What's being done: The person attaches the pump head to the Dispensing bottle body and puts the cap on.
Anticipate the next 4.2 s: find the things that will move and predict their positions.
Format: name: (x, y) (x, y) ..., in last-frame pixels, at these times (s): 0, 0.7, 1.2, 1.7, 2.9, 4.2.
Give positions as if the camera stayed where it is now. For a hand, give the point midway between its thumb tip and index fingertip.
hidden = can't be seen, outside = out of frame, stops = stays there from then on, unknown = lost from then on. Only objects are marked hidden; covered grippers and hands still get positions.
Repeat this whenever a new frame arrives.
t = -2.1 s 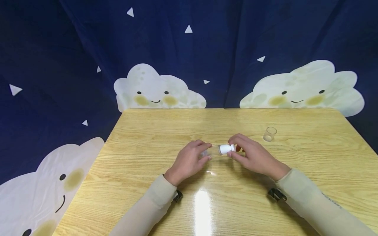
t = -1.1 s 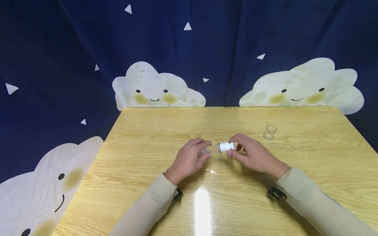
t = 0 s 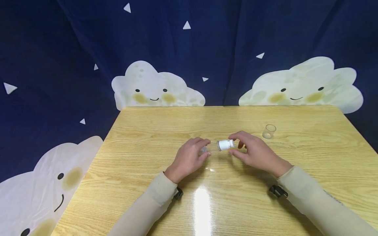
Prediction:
right hand: (231, 145) (240, 140) (253, 134) (264, 128) (270, 129) (269, 128)

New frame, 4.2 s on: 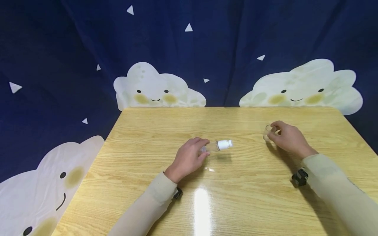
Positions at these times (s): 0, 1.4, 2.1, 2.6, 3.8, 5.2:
clear plastic cap: (268, 132) (263, 133) (259, 134) (254, 136) (248, 136) (237, 141)
right hand: (269, 129) (262, 131) (258, 134) (252, 135) (246, 136) (236, 141)

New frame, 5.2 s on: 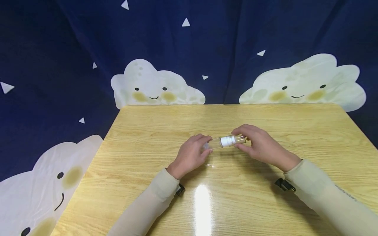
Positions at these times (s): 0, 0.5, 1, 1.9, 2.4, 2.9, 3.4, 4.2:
clear dispensing bottle body: (211, 144) (212, 144) (211, 145) (213, 143) (209, 144) (207, 141) (202, 139) (190, 135)
white pump head: (228, 141) (228, 141) (228, 141) (229, 141) (224, 140) (220, 134) (210, 128) (193, 122)
clear plastic cap: (236, 140) (231, 140) (228, 141) (229, 141) (225, 140) (222, 133) (211, 126) (193, 120)
left hand: (214, 145) (214, 145) (214, 145) (218, 144) (214, 144) (212, 143) (207, 139) (194, 132)
right hand: (235, 140) (235, 140) (232, 140) (233, 139) (237, 139) (245, 137) (247, 138) (249, 139)

